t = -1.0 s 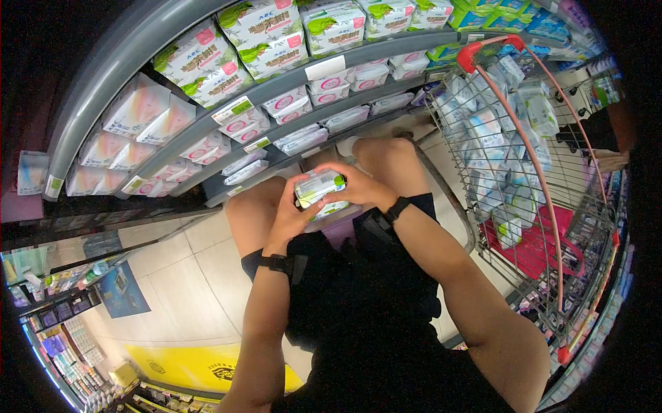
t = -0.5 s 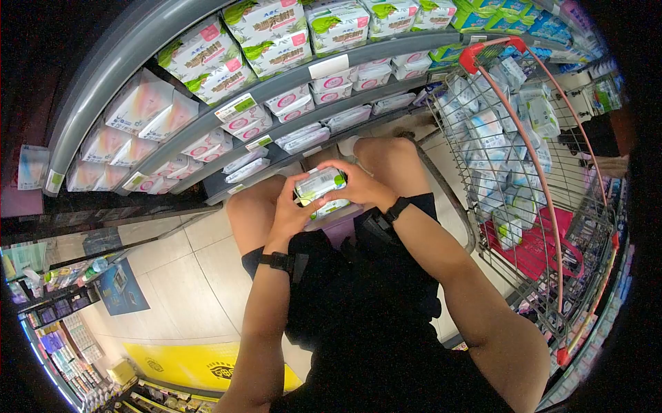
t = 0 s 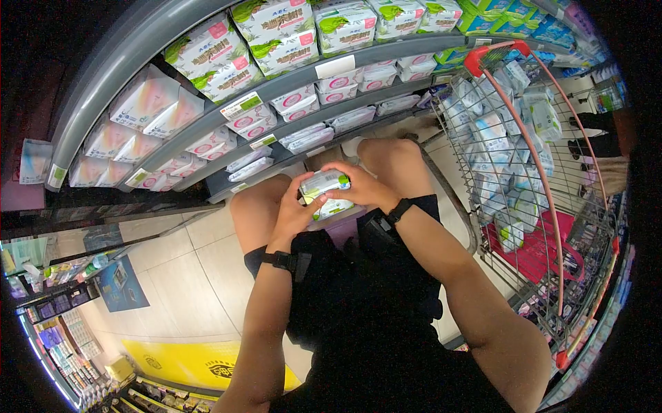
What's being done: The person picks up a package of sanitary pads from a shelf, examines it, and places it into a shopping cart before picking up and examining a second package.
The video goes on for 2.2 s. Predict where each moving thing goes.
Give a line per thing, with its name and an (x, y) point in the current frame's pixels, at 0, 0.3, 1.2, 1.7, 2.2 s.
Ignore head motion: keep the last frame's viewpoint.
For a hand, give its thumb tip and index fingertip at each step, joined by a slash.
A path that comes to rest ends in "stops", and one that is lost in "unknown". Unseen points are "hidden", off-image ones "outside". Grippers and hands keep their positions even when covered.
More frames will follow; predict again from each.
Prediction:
left hand: (327, 197)/(313, 175) (327, 203)/(315, 176) (310, 186)/(309, 178) (304, 183)/(306, 183) (319, 192)/(301, 166)
right hand: (327, 198)/(325, 171) (328, 202)/(324, 172) (328, 210)/(324, 170) (328, 214)/(322, 169) (327, 201)/(327, 162)

